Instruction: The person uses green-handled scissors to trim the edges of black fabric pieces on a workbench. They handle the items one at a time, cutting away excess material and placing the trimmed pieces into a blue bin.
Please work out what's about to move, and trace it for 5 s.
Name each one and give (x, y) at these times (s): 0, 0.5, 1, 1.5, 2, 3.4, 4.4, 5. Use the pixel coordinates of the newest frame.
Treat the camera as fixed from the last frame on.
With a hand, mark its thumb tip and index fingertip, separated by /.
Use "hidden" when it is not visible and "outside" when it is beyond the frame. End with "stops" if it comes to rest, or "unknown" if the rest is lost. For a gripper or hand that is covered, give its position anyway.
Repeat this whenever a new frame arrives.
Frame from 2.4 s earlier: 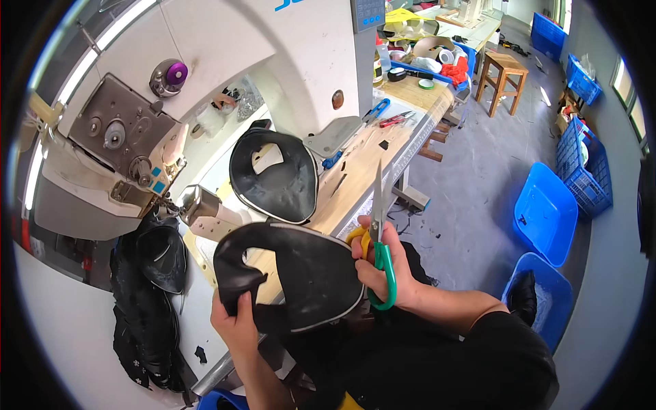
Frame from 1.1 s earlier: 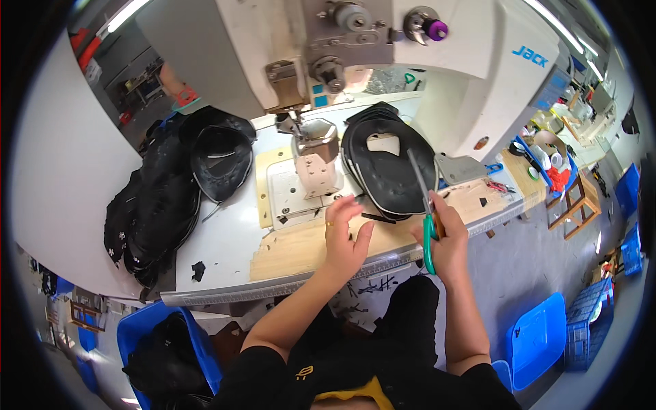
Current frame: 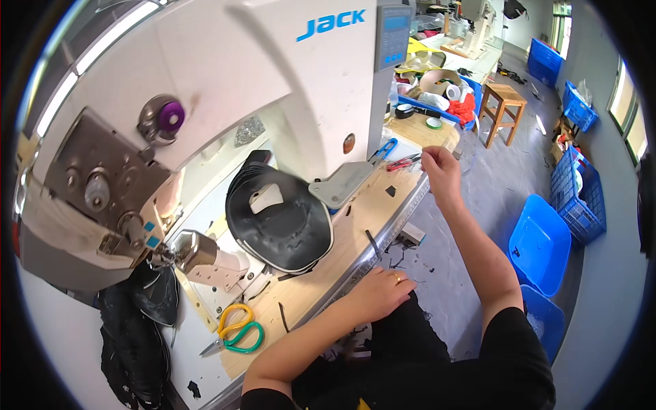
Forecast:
glass jar of tea: hidden hidden (417, 105) (417, 224) (359, 266) (459, 129) hidden hidden
left hand: (404, 298)/(411, 286) (407, 298)/(416, 281) (410, 293)/(420, 276) (409, 289)/(419, 273) (411, 285)/(420, 270) (408, 293)/(414, 280) (416, 278)/(415, 271) (192, 308)/(181, 300)
right hand: (423, 154)/(423, 151) (384, 83)/(391, 81) (409, 78)/(417, 76) (408, 261)/(396, 185) (326, 313)/(323, 291) (450, 110)/(454, 96) (394, 204)/(392, 196) (260, 330)/(244, 317)

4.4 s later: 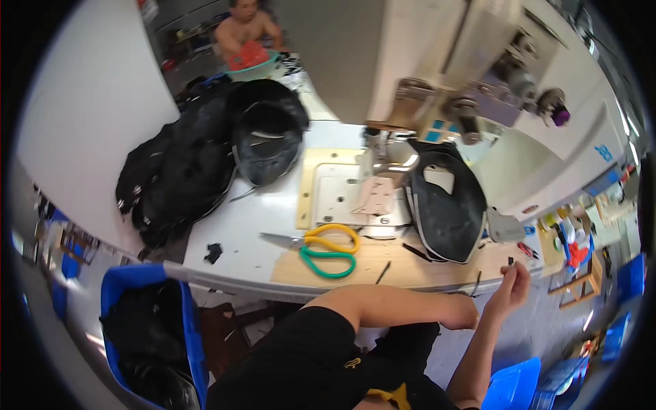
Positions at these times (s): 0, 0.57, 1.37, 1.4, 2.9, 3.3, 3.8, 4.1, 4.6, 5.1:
green and yellow handled scissors: (316, 247) (316, 247) (316, 247) (316, 247) (316, 247) (316, 247) (316, 247) (316, 247) (316, 247) (321, 262)
black shoe upper with white edging: (266, 146) (266, 146) (243, 214) (243, 211) (375, 263) (454, 210) (447, 212) stops
black shoe upper with white edging: hidden hidden hidden hidden (256, 178) (256, 178) (256, 178) (256, 178) (268, 172) (263, 189)
left hand: (460, 330)/(463, 325) (294, 192)/(291, 177) (254, 255)/(253, 252) (246, 261)/(246, 259) (295, 284)/(293, 284) (294, 283)/(292, 282) (302, 284)/(301, 282) (285, 254)/(278, 241) (262, 195)/(253, 184) (242, 199)/(235, 184)
right hand: (510, 270)/(513, 264) (341, 265)/(344, 245) (334, 271)/(340, 255) (332, 271)/(339, 256) (437, 255)/(433, 236) (494, 242)/(491, 239) (492, 254)/(501, 248) (358, 273)/(363, 253) (344, 279)/(344, 265) (339, 280)/(331, 253)

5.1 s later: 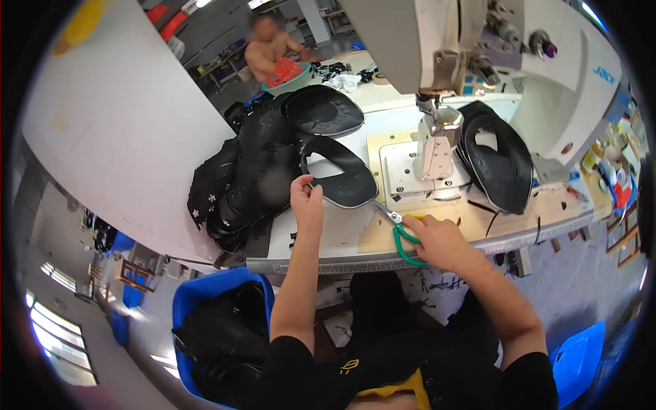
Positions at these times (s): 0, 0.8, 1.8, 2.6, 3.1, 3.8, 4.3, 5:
green and yellow handled scissors: (402, 228) (385, 227) (383, 232) (384, 262) (382, 259) (390, 255) (506, 244) (524, 198)
black shoe upper with white edging: (338, 174) (338, 237) (336, 237) (337, 234) (338, 233) (353, 220) (497, 238) (500, 164)
left hand: (319, 188)/(310, 175) (332, 268)/(299, 256) (335, 269)/(308, 258) (342, 266)/(323, 252) (342, 267)/(327, 253) (353, 265)/(351, 247) (452, 262)/(460, 249) (502, 195)/(498, 200)
right hand: (419, 243)/(409, 220) (403, 238)/(397, 214) (402, 243)/(397, 220) (410, 277)/(394, 250) (404, 274)/(395, 245) (403, 272)/(401, 242) (496, 233)/(497, 212) (515, 217)/(525, 193)

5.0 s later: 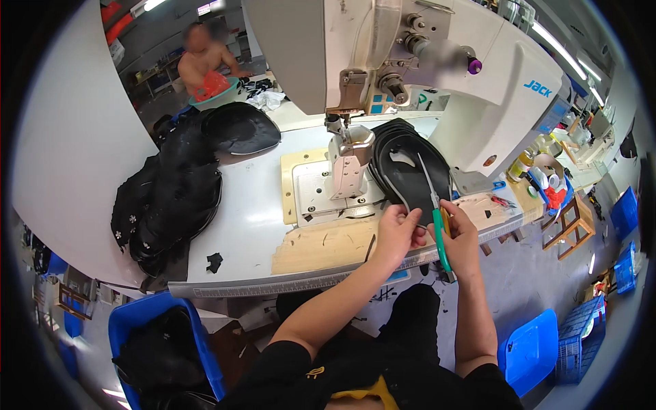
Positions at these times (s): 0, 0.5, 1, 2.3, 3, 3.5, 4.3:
green and yellow handled scissors: (437, 210) (401, 229) (383, 241) (368, 232) (357, 230) (353, 239) (353, 231)
stack of black shoe uppers: (242, 129) (242, 129) (246, 132) (260, 181) (254, 164) stops
black shoe upper with white edging: hidden hidden hidden (267, 197) (253, 191) (413, 195) (419, 178)
left hand: (417, 208)/(414, 213) (291, 178)/(292, 181) (235, 146)/(228, 155) (265, 168)/(251, 150) (230, 157)/(220, 137) (404, 130)/(402, 121) (309, 189)/(296, 175)
right hand: (431, 228)/(441, 204) (385, 240)/(405, 216) (378, 258)/(391, 234) (366, 249)/(379, 228) (359, 249)/(368, 226) (350, 251)/(361, 226) (356, 250)/(364, 227)

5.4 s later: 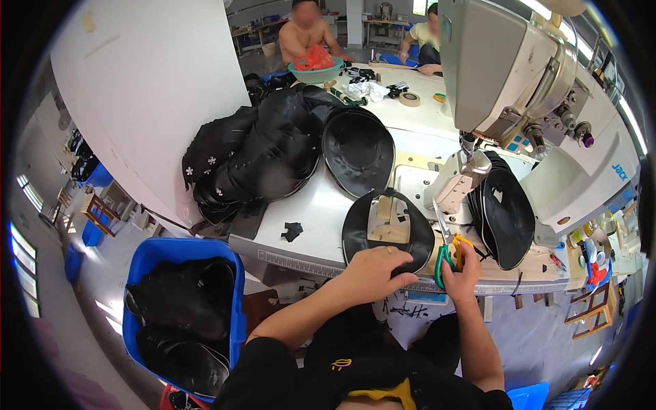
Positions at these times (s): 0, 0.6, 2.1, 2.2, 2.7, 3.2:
green and yellow handled scissors: (448, 244) (420, 285) (398, 236) (407, 239) (430, 238) (453, 264)
black shoe upper with white edging: (387, 234) (373, 270) (378, 300) (381, 300) (392, 291) (401, 290)
left hand: (411, 274)/(408, 260) (371, 201)/(369, 217) (388, 250)/(390, 240) (395, 257)/(396, 246) (399, 254)/(391, 249) (394, 250)/(384, 246)
right hand: (444, 259)/(461, 243) (407, 294)/(431, 265) (394, 255)/(399, 220) (400, 259)/(407, 224) (407, 253)/(422, 221) (443, 284)/(454, 250)

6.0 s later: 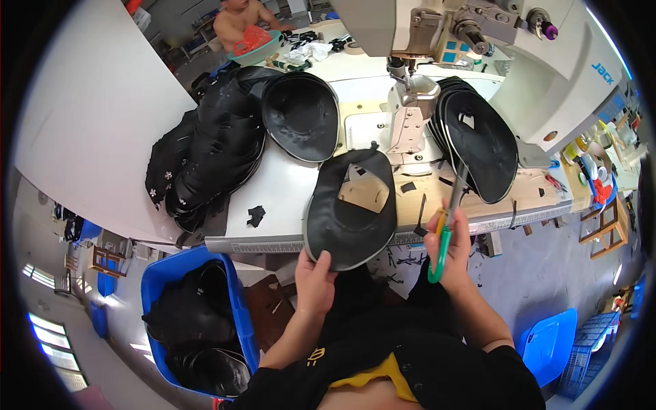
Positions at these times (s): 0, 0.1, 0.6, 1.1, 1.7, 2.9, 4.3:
green and yellow handled scissors: (447, 225) (413, 223) (396, 194) (420, 231) (415, 239) (422, 236) (424, 243)
black shoe upper with white edging: (351, 213) (346, 220) (358, 229) (386, 248) (386, 251) (371, 269) (366, 268)
left hand: (316, 250)/(306, 230) (322, 248)/(292, 225) (344, 182)/(353, 177) (337, 218)/(346, 213) (362, 237)/(356, 226) (361, 245)/(358, 239) (340, 248)/(341, 233)
right hand: (425, 236)/(447, 202) (393, 233)/(414, 196) (391, 206)/(396, 176) (417, 251)/(415, 215) (413, 262)/(412, 223) (425, 253)/(415, 218) (417, 272)/(418, 226)

